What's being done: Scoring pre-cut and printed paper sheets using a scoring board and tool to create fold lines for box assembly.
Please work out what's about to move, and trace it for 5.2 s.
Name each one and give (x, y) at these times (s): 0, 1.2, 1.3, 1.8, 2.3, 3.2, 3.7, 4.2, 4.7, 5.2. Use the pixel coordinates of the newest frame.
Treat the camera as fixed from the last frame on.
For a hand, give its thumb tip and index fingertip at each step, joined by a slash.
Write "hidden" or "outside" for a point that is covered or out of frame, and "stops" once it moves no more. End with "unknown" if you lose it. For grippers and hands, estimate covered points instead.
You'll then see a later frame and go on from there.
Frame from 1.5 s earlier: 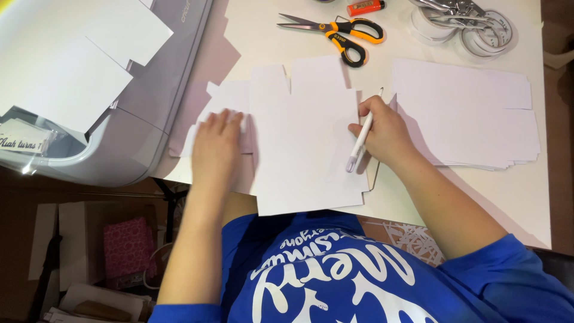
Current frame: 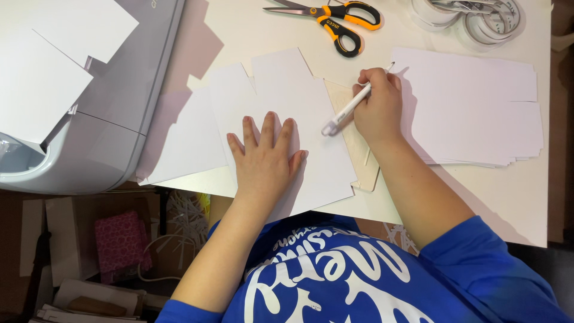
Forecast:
white scoring stylus: (355, 101) (341, 124) (341, 126) (340, 127) (339, 129) (339, 118) (335, 114) (352, 113) (344, 121) (348, 131)
large notched white box sheet: (280, 135) (286, 139) (286, 140) (287, 137) (287, 137) (287, 135) (278, 138) (294, 131) (270, 131) (280, 139)
smaller white paper sheet: (190, 144) (190, 144) (190, 144) (190, 144) (190, 144) (190, 144) (190, 144) (209, 120) (195, 153) (187, 152)
cream scoring board: (355, 144) (370, 158) (370, 158) (370, 158) (370, 158) (370, 158) (364, 159) (372, 153) (334, 112) (349, 120)
pile of white cut box sheets: (49, 63) (49, 63) (49, 63) (49, 63) (32, 52) (51, 54) stops
left hand: (303, 156)/(288, 127) (291, 151)/(236, 123) (287, 146)/(232, 121) (229, 93)/(165, 48) (184, 49)/(105, 4) (315, 160)/(297, 114) (327, 170)/(309, 132) (341, 156)/(327, 121) (319, 148)/(292, 120) (286, 155)/(248, 123)
right hand: (357, 94)/(364, 89) (324, 126)/(335, 116) (325, 126)/(335, 116) (331, 127)/(337, 118) (331, 126)/(322, 105) (319, 132)/(336, 105) (341, 104)/(341, 103) (356, 108)/(363, 104) (344, 113)/(348, 109) (340, 128)/(353, 120)

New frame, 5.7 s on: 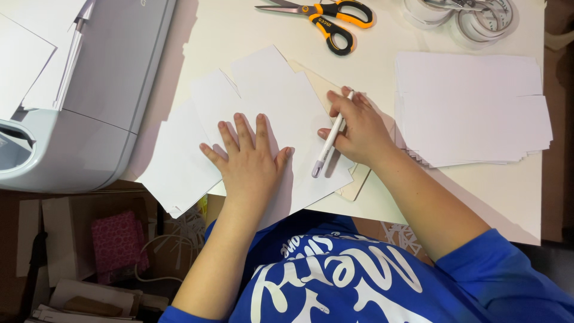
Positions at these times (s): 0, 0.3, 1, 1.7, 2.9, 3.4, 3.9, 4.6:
white scoring stylus: (334, 133) (328, 111) (307, 95) (318, 96) (337, 92) (338, 94) (327, 107) (329, 91)
large notched white box sheet: (269, 136) (272, 127) (279, 126) (282, 130) (293, 126) (284, 141) (276, 151) (271, 136)
smaller white paper sheet: (179, 160) (182, 151) (182, 149) (182, 149) (232, 161) (293, 145) (312, 144) (339, 142)
cream scoring board: (341, 117) (358, 145) (326, 131) stops
left hand: (292, 152)/(259, 123) (289, 148)/(261, 119) (271, 163)/(250, 132) (268, 148)/(241, 128) (227, 137)/(195, 118) (255, 149)/(265, 143) (269, 128)/(277, 121) (227, 148)/(209, 128)
right hand: (321, 138)/(336, 120) (316, 119)/(331, 98) (302, 101)/(315, 83) (312, 98)/(321, 86) (333, 84)/(344, 80) (322, 91)/(338, 82) (311, 106)/(327, 93) (313, 88)/(330, 82)

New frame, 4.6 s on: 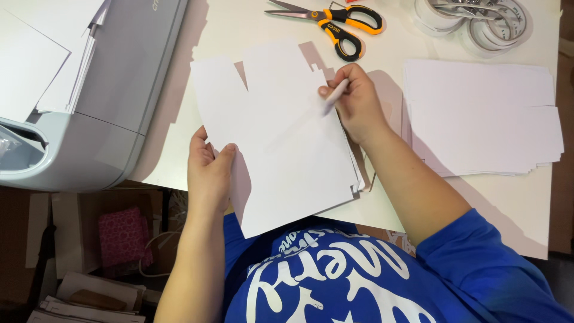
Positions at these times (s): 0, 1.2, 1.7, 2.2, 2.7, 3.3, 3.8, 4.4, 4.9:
white scoring stylus: (336, 95) (486, 56) (344, 112) (322, 120) stops
large notched white box sheet: (276, 139) (270, 143) (262, 140) (252, 132) (253, 132) (251, 130) (255, 131) stops
smaller white paper sheet: (345, 148) (442, 59) (391, 69) stops
left hand: (233, 150)/(215, 130) (226, 157)/(209, 130) (293, 167)/(281, 133) (291, 156)/(275, 125) (292, 154)/(275, 123) (283, 151)/(268, 117) (311, 224)/(304, 155) (312, 221)/(307, 157) (325, 192)/(304, 148)
right hand: (320, 92)/(338, 86) (497, 71)/(503, 58) (329, 114)/(341, 104) (314, 114)/(320, 108) (306, 119)/(320, 108) (302, 132)/(320, 115) (307, 131)/(323, 114) (306, 130)/(316, 107) (307, 132)/(323, 116)

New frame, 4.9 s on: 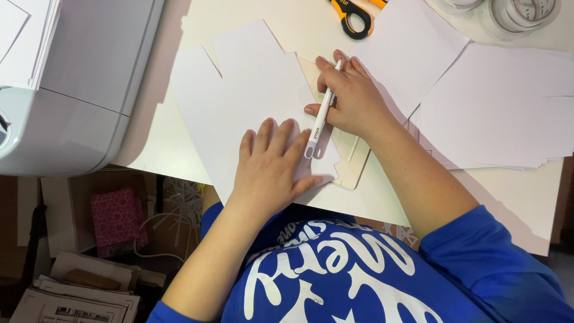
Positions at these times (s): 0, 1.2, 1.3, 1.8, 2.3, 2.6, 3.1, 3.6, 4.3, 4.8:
white scoring stylus: (324, 108) (319, 118) (319, 119) (318, 119) (332, 111) (327, 115) (328, 115) (395, 83) (372, 93) (338, 113)
left hand: (327, 184)/(306, 136) (312, 153)/(295, 108) (312, 153)/(295, 108) (313, 153)/(296, 107) stops
right hand: (310, 118)/(328, 101) (305, 114)/(316, 102) (304, 114)/(315, 102) (304, 114)/(315, 103) (314, 127)/(326, 104) (311, 143)/(322, 108) (313, 142)/(323, 108) (357, 65)/(363, 63) (336, 82)/(346, 77) (319, 113)/(326, 105)

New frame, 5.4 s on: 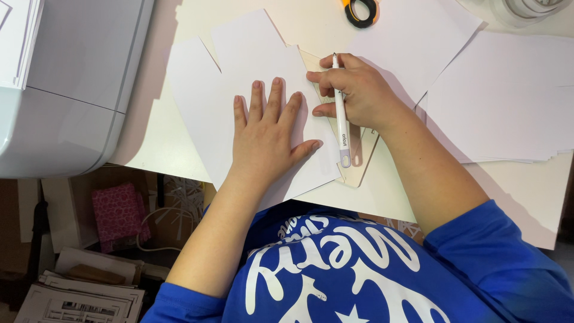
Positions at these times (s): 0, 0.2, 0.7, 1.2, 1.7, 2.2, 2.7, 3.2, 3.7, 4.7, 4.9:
white scoring stylus: (340, 110) (340, 110) (341, 110) (327, 111) (324, 114) (324, 114) (325, 113) (326, 113) (334, 109) (358, 38) (343, 32)
right hand: (316, 121)/(327, 104) (317, 120)/(328, 105) (316, 119)/(329, 107) (308, 101)/(320, 96) (303, 105)/(317, 97) (305, 105)/(318, 96) (303, 106)/(319, 97) (307, 106)/(317, 98) (316, 105)/(327, 92) (303, 50)/(307, 51) (297, 49)/(302, 52)

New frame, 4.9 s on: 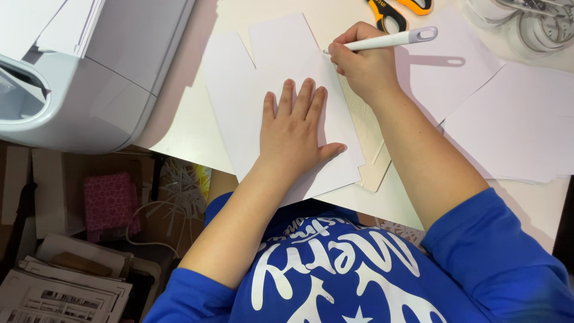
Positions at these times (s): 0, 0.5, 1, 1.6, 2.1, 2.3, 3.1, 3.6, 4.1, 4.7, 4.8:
white scoring stylus: (382, 41) (370, 55) (392, 107) (420, 163) (391, 67) (373, 54) (410, 151) (402, 137) (400, 137) (405, 162) (410, 166)
smaller white paper sheet: (439, 65) (439, 65) (439, 65) (439, 65) (439, 65) (439, 65) (439, 65) (439, 65) (426, 64) (408, 87) (407, 89)
left hand: (345, 150)/(321, 92) (345, 151)/(320, 92) (346, 151)/(321, 91) (345, 153)/(320, 97) (344, 153)/(320, 94) (344, 153)/(320, 94) (344, 151)/(320, 96) (343, 155)/(330, 115) (307, 207)/(337, 163) (312, 205)/(337, 162) (314, 206)/(337, 164)
right hand: (335, 53)/(340, 56) (329, 59)/(334, 66) (346, 108)/(352, 116) (367, 165)/(368, 171) (340, 71)/(347, 74) (328, 58)/(333, 62) (359, 145)/(365, 153) (379, 120)/(384, 108) (402, 126)/(406, 115) (411, 138)/(405, 144) (415, 144)/(408, 150)

